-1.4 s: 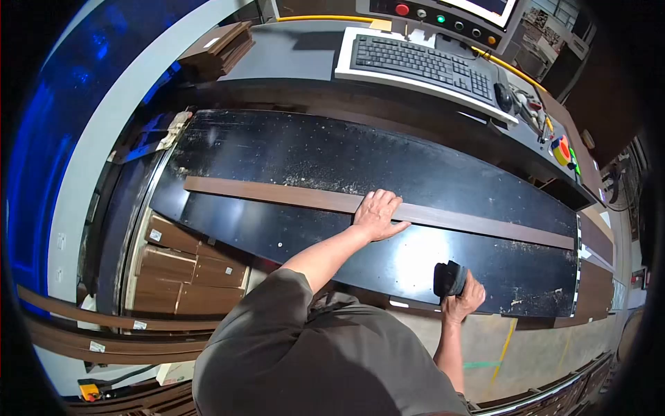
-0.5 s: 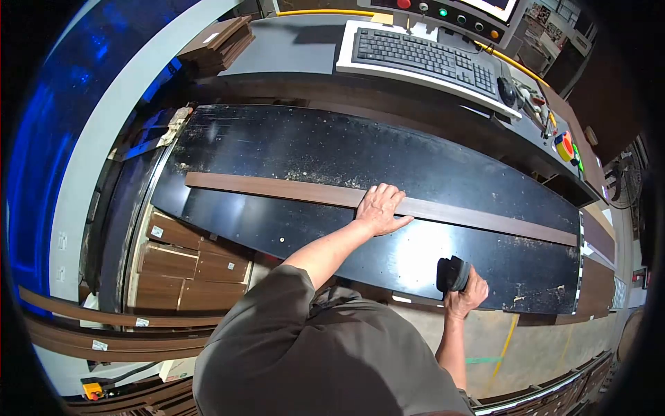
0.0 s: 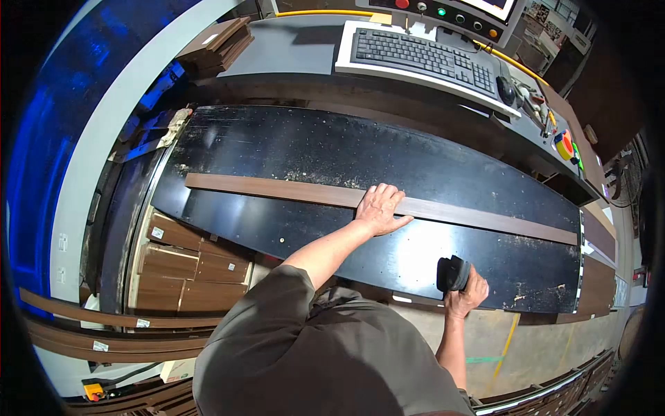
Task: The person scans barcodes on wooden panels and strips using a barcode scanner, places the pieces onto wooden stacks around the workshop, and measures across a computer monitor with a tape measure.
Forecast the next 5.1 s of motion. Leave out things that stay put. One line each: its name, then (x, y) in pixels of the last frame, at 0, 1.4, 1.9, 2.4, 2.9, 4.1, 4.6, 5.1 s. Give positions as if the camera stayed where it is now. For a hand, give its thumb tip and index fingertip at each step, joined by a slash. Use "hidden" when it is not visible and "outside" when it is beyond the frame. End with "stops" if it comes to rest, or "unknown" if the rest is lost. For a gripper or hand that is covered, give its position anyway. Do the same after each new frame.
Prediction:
right hand: (454, 273)/(471, 264) (456, 273)/(471, 265) (456, 273)/(471, 265) (456, 272)/(471, 265) (464, 289)/(475, 271) (464, 288)/(475, 271) (466, 290)/(476, 273) (453, 272)/(471, 264)

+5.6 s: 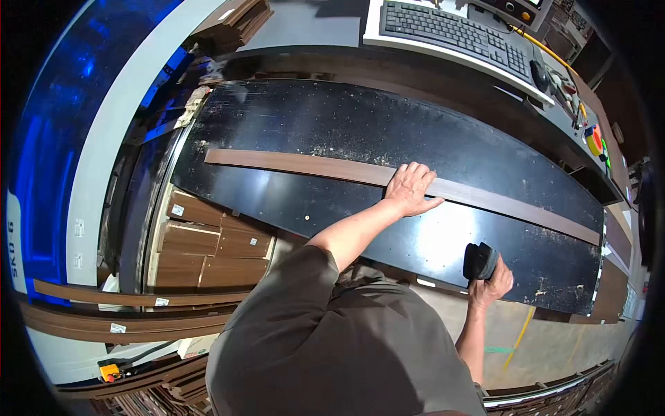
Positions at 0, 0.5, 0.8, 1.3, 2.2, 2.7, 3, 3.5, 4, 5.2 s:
long plain brown wooden strip: (409, 180) (400, 169) (393, 167) (429, 175) (440, 179) (445, 181) (422, 172) (408, 110) (390, 93) (364, 50)
long brown wooden strip with drilled holes and label: hidden (298, 74) (298, 74) (298, 74) (477, 190) (413, 214) stops
left hand: (439, 200)/(432, 174) (426, 190)/(420, 164) (418, 181)/(412, 154) (446, 133)/(446, 109) (499, 213)/(493, 197) (484, 195)/(479, 169) (478, 199)/(476, 174) (452, 125)/(449, 109) (422, 101)/(414, 85) (382, 73)/(367, 76)
right hand: (479, 262)/(499, 254) (481, 261)/(499, 254) (481, 259)/(499, 254) (484, 263)/(500, 255) (488, 279)/(502, 262) (487, 276)/(501, 260) (483, 262)/(501, 254) (481, 260)/(501, 253) (480, 260)/(502, 254) (490, 280)/(498, 271)

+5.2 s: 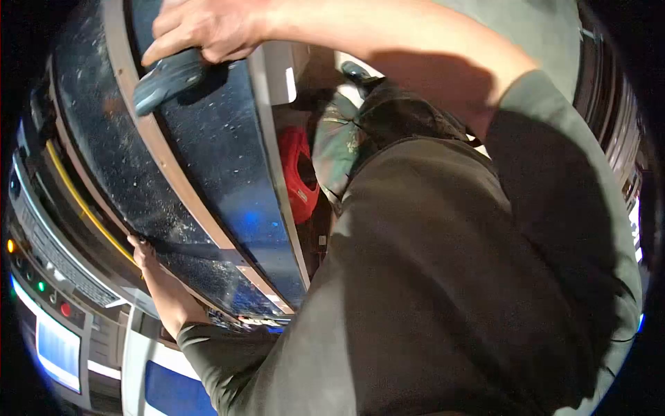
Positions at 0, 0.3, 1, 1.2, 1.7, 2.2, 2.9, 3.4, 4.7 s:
black handheld barcode scanner: (171, 79) (174, 74) (177, 68) (170, 70) (174, 48) (199, 24) (512, 140) (558, 136) (571, 248)
long plain brown wooden strip: (130, 234) (134, 224) (127, 187) (126, 191) (126, 191) (126, 191) (126, 191) hidden hidden
long brown wooden strip with drilled holes and label: (179, 185) (179, 185) (179, 185) (179, 185) (206, 201) (211, 195) (215, 102) hidden (564, 253)
left hand: (131, 235)/(143, 234) (132, 230)/(144, 240) (132, 231)/(134, 233) (129, 184)/(130, 182) (179, 154)/(157, 160) (183, 145)/(171, 151) (269, 138)/(238, 117) (575, 70)/(561, 41) (575, 237)/(575, 233)
right hand: (194, 39)/(161, 54) (187, 45)/(147, 62) (179, 59)/(140, 68) (173, 80)/(139, 63) (181, 43)/(148, 47) (226, 19)/(190, 15) (503, 142)/(504, 137) (555, 139)/(547, 134) (575, 247)/(573, 242)

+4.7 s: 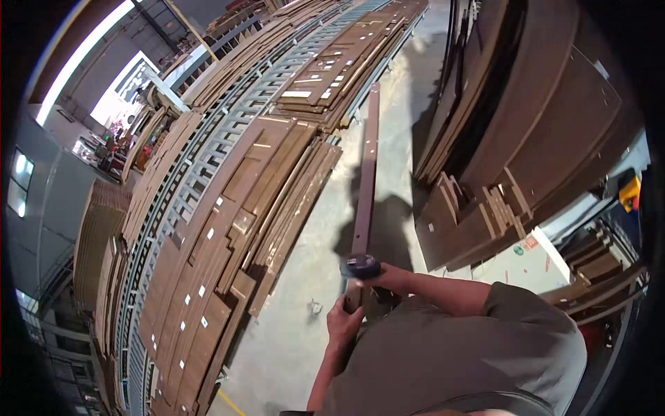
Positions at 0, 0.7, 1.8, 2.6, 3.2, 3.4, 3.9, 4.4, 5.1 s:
black handheld barcode scanner: (362, 268) (345, 112) (391, 54) (396, 49) (393, 53) (392, 49) (396, 57) (393, 61) (387, 86)
long brown wooden strip with drilled holes and label: (362, 229) (355, 121) (344, 39) (354, 46) (349, 43) (349, 39) (342, 45) (342, 45) hidden
left hand: (363, 307)/(351, 298) (296, 203)/(293, 204) (331, 52)/(327, 55) (342, 53)/(336, 54) (335, 54)/(329, 55) (334, 49)/(330, 49) (327, 51)/(323, 50) (357, 68)/(356, 72) (352, 130)/(354, 138)
right hand: (358, 286)/(355, 280) (337, 115)/(338, 120) (385, 54)/(387, 59) (391, 49)/(393, 53) (388, 53)/(390, 56) (387, 49)/(389, 52) (390, 59)/(392, 62) (390, 63)/(393, 65) (387, 88)/(391, 91)

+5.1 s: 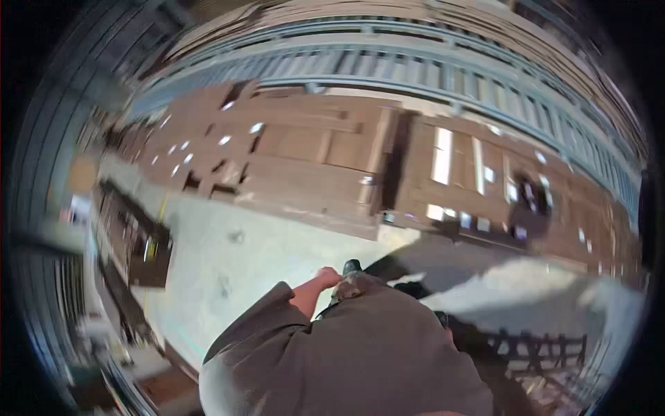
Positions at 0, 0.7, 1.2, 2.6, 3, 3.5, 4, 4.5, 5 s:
black handheld barcode scanner: (442, 319) (284, 230) hidden hidden (122, 307) (130, 289) (123, 296) (109, 301) (109, 280)
left hand: (342, 279)/(336, 280) (223, 295)/(226, 298) (252, 318)/(257, 320) (169, 328)/(174, 329) (161, 331)/(165, 331) (152, 350)/(156, 351) (136, 337)/(139, 338) (134, 331)/(137, 332) (116, 321)/(119, 323)
right hand: (432, 324)/(436, 323) (282, 242)/(288, 239) (243, 226)/(248, 223) (155, 270)/(156, 266) (125, 308)/(126, 307) (131, 294)/(133, 290) (123, 299)/(125, 297) (110, 304)/(112, 302) (110, 285)/(112, 283)

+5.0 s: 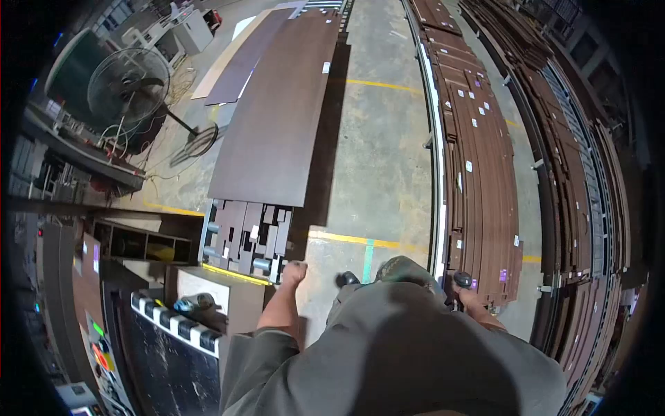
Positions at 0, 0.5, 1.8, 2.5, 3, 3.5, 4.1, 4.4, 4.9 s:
black handheld barcode scanner: (462, 281) (438, 185) (414, 68) (366, 13) (335, 14) (332, 20) (325, 21) (325, 27) (337, 32)
left hand: (305, 264)/(301, 267) (320, 216)/(320, 217) (338, 65)/(333, 71) (332, 40)/(331, 44) (345, 39)/(347, 40) (360, 19)/(366, 22) (371, 22)/(374, 22) (401, 40)/(403, 42) (403, 46)/(403, 46)
right hand: (450, 287)/(453, 291) (431, 191)/(435, 196) (412, 71)/(413, 73) (365, 14)/(369, 16) (336, 15)/(338, 16) (335, 20)/(338, 22) (330, 20)/(328, 21) (332, 26)/(331, 27) (343, 31)/(340, 33)

